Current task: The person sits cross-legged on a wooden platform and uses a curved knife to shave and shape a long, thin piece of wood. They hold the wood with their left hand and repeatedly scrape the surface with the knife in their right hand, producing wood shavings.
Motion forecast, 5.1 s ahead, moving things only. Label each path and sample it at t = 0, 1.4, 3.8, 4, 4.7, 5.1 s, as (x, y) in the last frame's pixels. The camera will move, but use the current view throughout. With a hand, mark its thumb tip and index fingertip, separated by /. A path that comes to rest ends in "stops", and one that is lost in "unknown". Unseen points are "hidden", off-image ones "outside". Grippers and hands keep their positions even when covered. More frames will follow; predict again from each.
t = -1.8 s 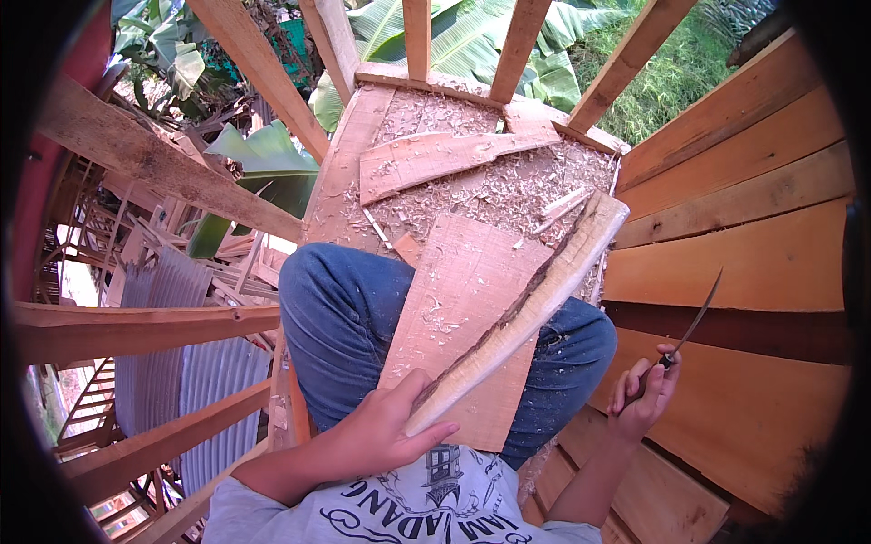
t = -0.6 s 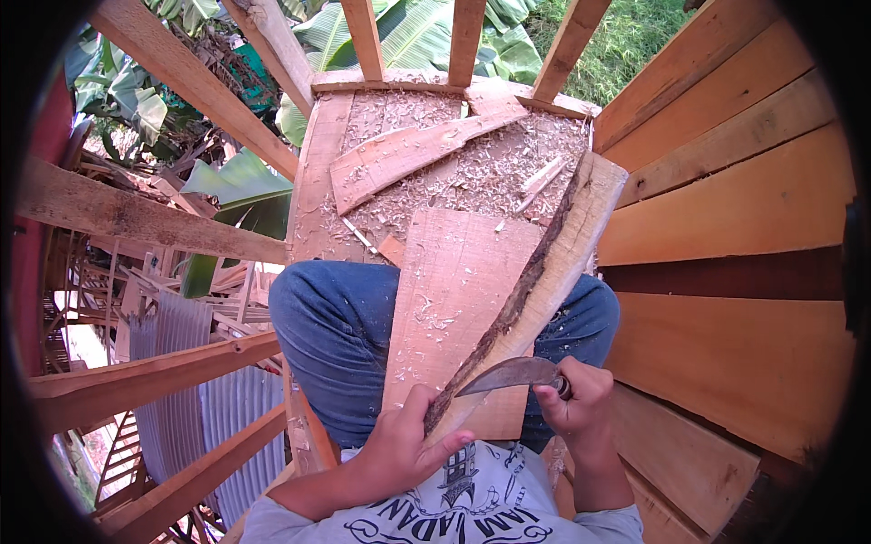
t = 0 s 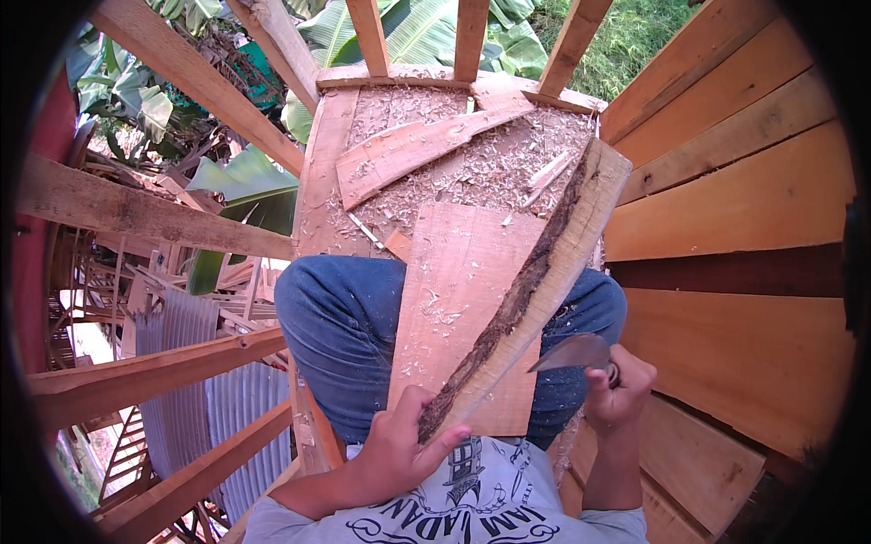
long wood strip with bark edge: (533, 294) (503, 297) (504, 289) (511, 281) (524, 302) (526, 297)
curved knife: (582, 351) (677, 286) (525, 312) (522, 318) (540, 346) (544, 339)
left hand: (468, 433)/(435, 407) (447, 425)/(425, 406) (450, 417)/(434, 401) (449, 421)/(435, 406) (460, 443)/(447, 412) (465, 442)/(446, 416)
right hand: (580, 365)/(608, 378) (669, 314)/(667, 345) (516, 335)/(542, 340) (523, 343)/(543, 342) (555, 401)/(541, 383) (547, 387)/(558, 365)

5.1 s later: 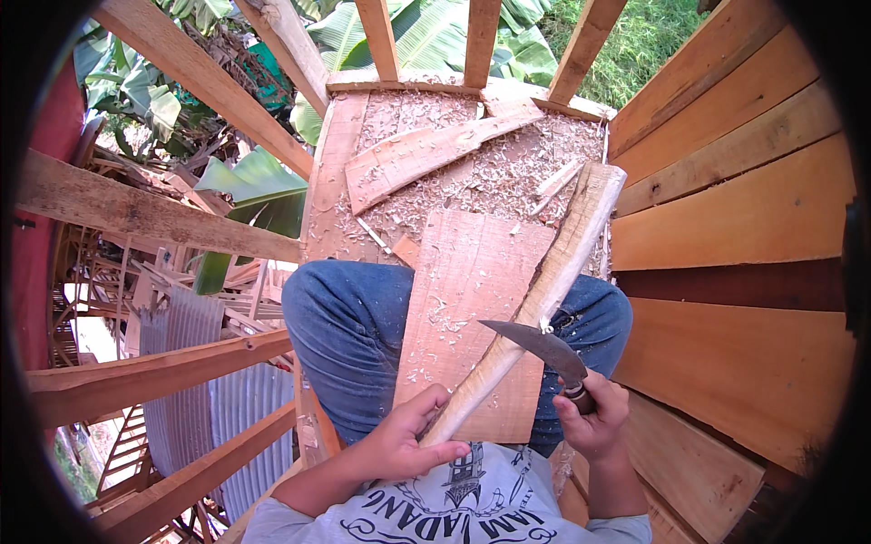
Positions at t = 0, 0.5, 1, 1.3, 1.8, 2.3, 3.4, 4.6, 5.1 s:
long wood strip with bark edge: (536, 309) (547, 313) (542, 314) (551, 319) (541, 315) (549, 323) (536, 315) (543, 311) (544, 315)
curved knife: (553, 351) (558, 361) (525, 380) (558, 359) (545, 364) (560, 358) (536, 363) (561, 341) (548, 352)
right hand: (554, 398)/(565, 376) (564, 414)/(551, 410) (545, 424)/(548, 409) (562, 411)/(555, 404) (543, 415)/(550, 398) (564, 410)/(559, 398) (545, 416)/(544, 408) (560, 397)/(560, 388) (554, 407)/(551, 403)

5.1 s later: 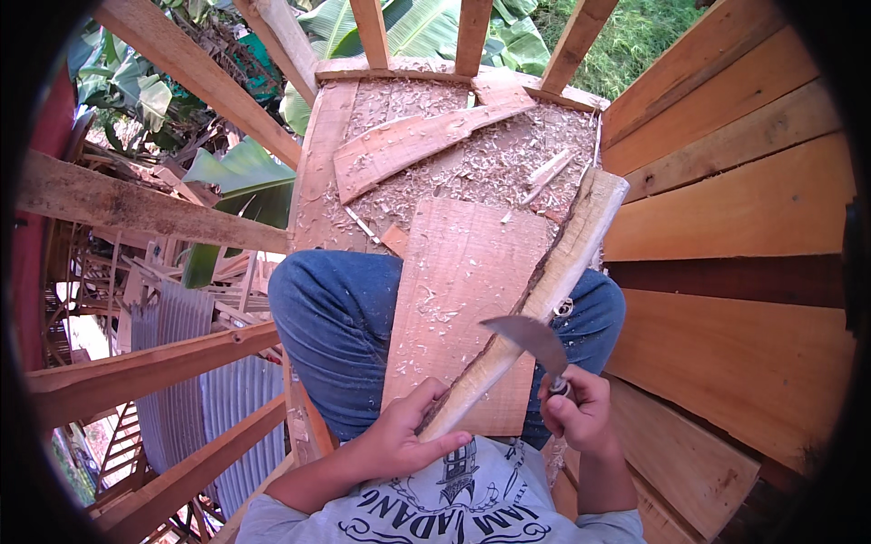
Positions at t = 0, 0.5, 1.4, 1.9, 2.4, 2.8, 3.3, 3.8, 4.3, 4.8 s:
long wood strip with bark edge: (538, 305) (535, 302) (531, 309) (503, 291) (518, 298) (520, 306) (497, 309) (518, 303) (498, 296) (535, 322)
curved knife: (542, 343) (558, 337) (505, 369) (578, 320) (515, 353) (506, 358) (553, 317) (525, 331) (626, 289) (645, 237)
left hand: (472, 437)/(456, 407) (468, 438)/(459, 410) (464, 438)/(453, 411) (446, 438)/(441, 407) (450, 433)/(447, 401) (442, 437)/(443, 414) (430, 430)/(432, 419) (457, 434)/(445, 423) (442, 435)/(440, 425) (460, 449)/(450, 428)
right hand: (548, 399)/(544, 395) (543, 391)/(552, 378) (543, 395)/(537, 388) (592, 371)/(577, 368) (534, 406)/(530, 393) (529, 408)/(525, 396) (562, 359)/(562, 353) (527, 348)/(573, 350) (622, 313)/(631, 337) (633, 269)/(631, 301)

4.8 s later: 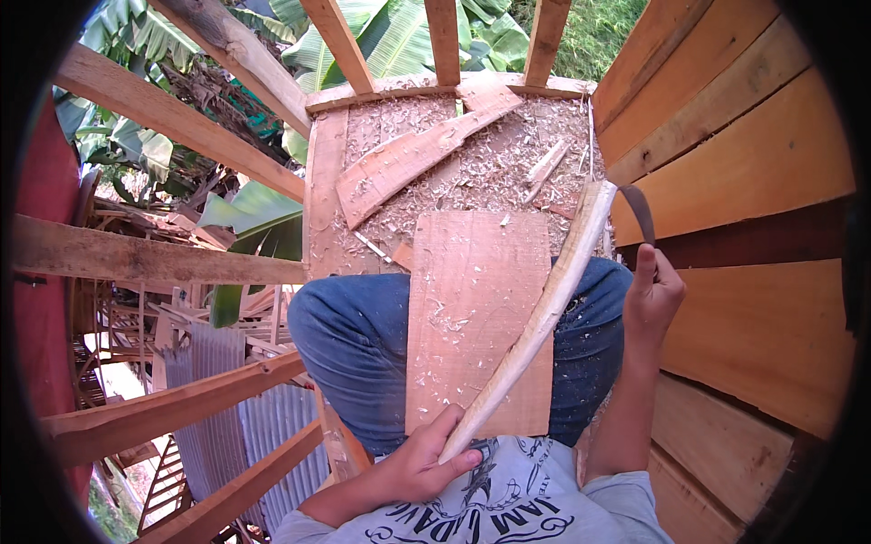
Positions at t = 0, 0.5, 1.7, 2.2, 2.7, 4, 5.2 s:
long wood strip with bark edge: (542, 321) (524, 293) (517, 299) (516, 301) (524, 302) (515, 289) (506, 285)
curved knife: (642, 218) (549, 314) (517, 346) (520, 342) (550, 312) (488, 367) (502, 323)
left hand: (479, 453)/(469, 434) (475, 441)/(458, 415) (470, 430)/(449, 405) (471, 429)/(447, 399) (471, 434)/(447, 407) (463, 425)/(445, 397) (457, 417)/(447, 393)
right hand: (632, 253)/(639, 285) (549, 337)/(595, 342) (531, 344)/(569, 349) (529, 342)/(570, 347) (531, 354)/(569, 351) (533, 310)/(564, 322) (516, 321)/(556, 320)

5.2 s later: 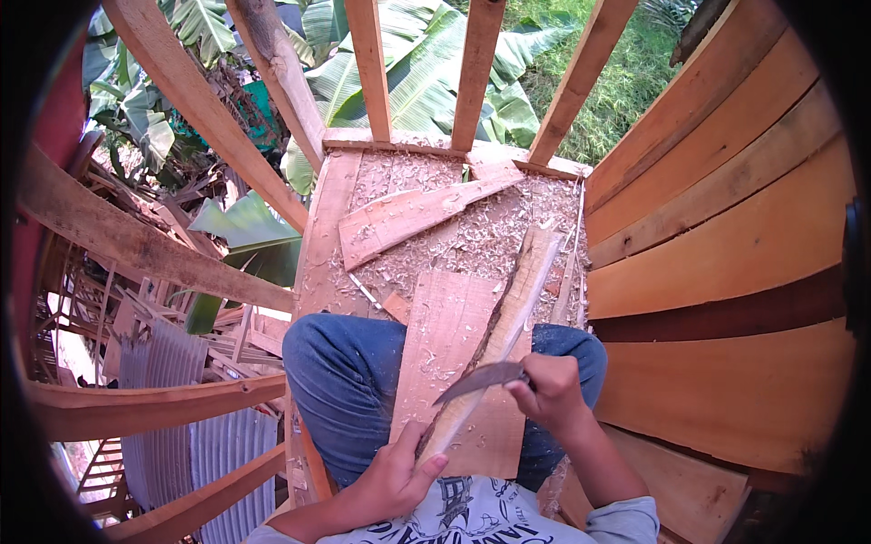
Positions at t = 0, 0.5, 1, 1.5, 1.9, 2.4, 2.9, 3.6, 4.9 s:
long wood strip with bark edge: (498, 343) (492, 342) (485, 336) (499, 354) (504, 343) (520, 363) (494, 340) (468, 334) (518, 368)
curved knife: (490, 374) (517, 320) (562, 324) (553, 327) (518, 371) (600, 291) (523, 357) (575, 321) (611, 263)
left hand: (445, 452)/(435, 431) (443, 449)/(436, 429) (437, 445)/(432, 428) (449, 463)/(431, 441) (453, 463)/(431, 439) (454, 472)/(432, 447) (448, 463)/(426, 437) (432, 461)/(411, 439) (433, 473)/(437, 477)
right hand: (503, 373)/(537, 375) (515, 347)/(535, 359) (552, 343)/(562, 359) (562, 331)/(579, 348) (519, 384)/(555, 385) (594, 315)/(602, 339) (519, 367)/(560, 369) (566, 340)/(581, 356) (595, 295)/(599, 327)

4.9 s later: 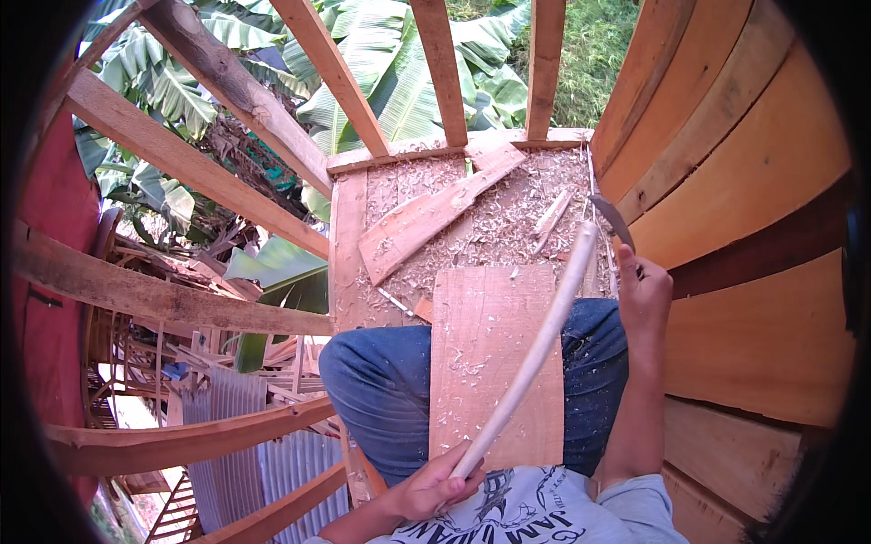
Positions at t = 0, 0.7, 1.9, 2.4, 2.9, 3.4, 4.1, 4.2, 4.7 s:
long wood strip with bark edge: (538, 354) (544, 350) (527, 349) (532, 347) (529, 339) (504, 315) (446, 300) (437, 305) (403, 308)
curved knife: (618, 226) (611, 240) (580, 309) (623, 255) (639, 253) (603, 235) (590, 220) stops
left hand: (460, 469)/(471, 473) (478, 469)/(485, 473) (487, 460)/(462, 443) (486, 466)/(462, 448) (482, 458)/(457, 438) (472, 437)/(457, 421) (410, 351)/(435, 360) (409, 353)/(433, 362) (409, 341)/(405, 367)
right hand: (606, 263)/(622, 295) (615, 273)/(627, 302) (577, 334)/(616, 338) (622, 279)/(645, 310) (629, 278)/(644, 310) (603, 249)/(616, 283) (580, 236)/(577, 263) stops

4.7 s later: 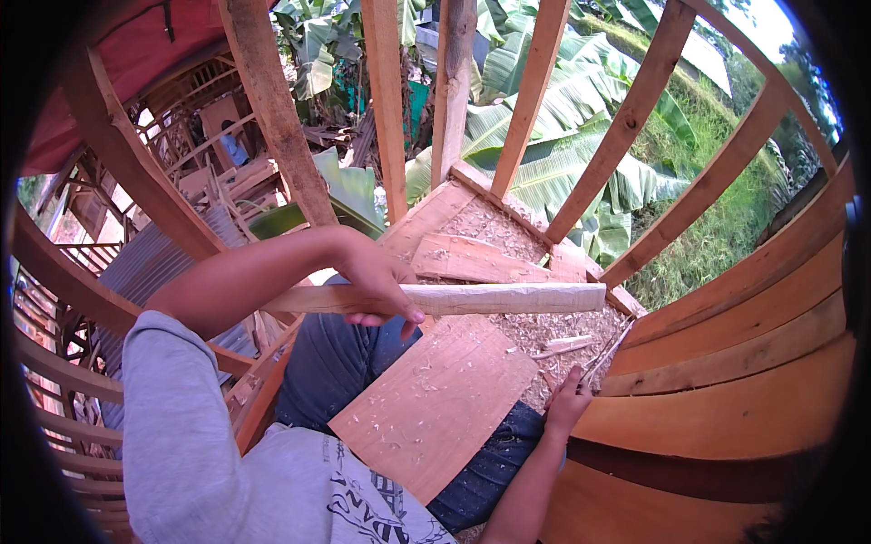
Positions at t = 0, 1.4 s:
long wood strip with bark edge: (438, 299) (493, 398)
left hand: (422, 322)/(396, 337) (468, 428)/(460, 428)

